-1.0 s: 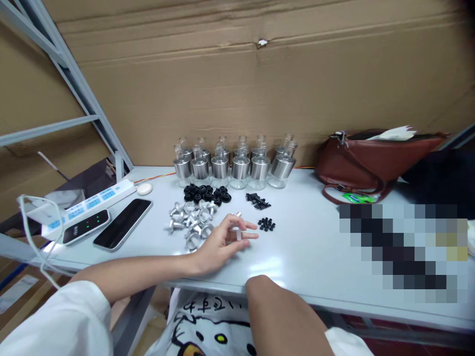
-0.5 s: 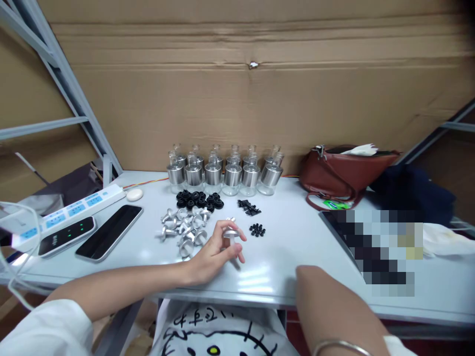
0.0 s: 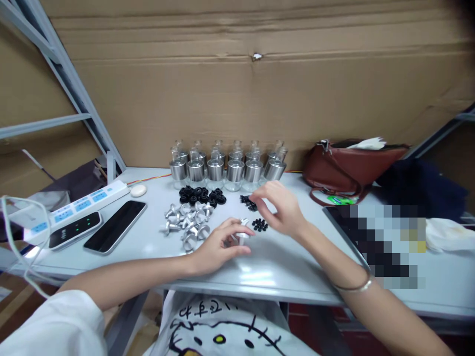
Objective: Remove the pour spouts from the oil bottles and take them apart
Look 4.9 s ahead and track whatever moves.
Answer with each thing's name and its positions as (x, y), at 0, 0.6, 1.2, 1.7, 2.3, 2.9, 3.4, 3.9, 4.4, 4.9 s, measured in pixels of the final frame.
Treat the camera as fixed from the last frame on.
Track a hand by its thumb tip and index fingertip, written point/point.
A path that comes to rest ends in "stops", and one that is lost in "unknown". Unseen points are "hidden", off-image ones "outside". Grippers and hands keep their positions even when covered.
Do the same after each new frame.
silver metal pour spout: (242, 233) (241, 231) (240, 231) (236, 227) (234, 226) (236, 226) (235, 226) (235, 228) (236, 230) (239, 243)
small black spout cap: hidden hidden hidden hidden hidden (255, 231) (251, 234) (247, 214) (249, 218) hidden
left hand: (251, 252)/(255, 240) (250, 245)/(251, 234) (249, 244)/(250, 232) (244, 236)/(245, 229) (242, 234)/(243, 229) (244, 234)/(244, 228) (243, 234)/(244, 228) (242, 236)/(242, 230) (240, 241)/(240, 235) (243, 249)/(240, 243)

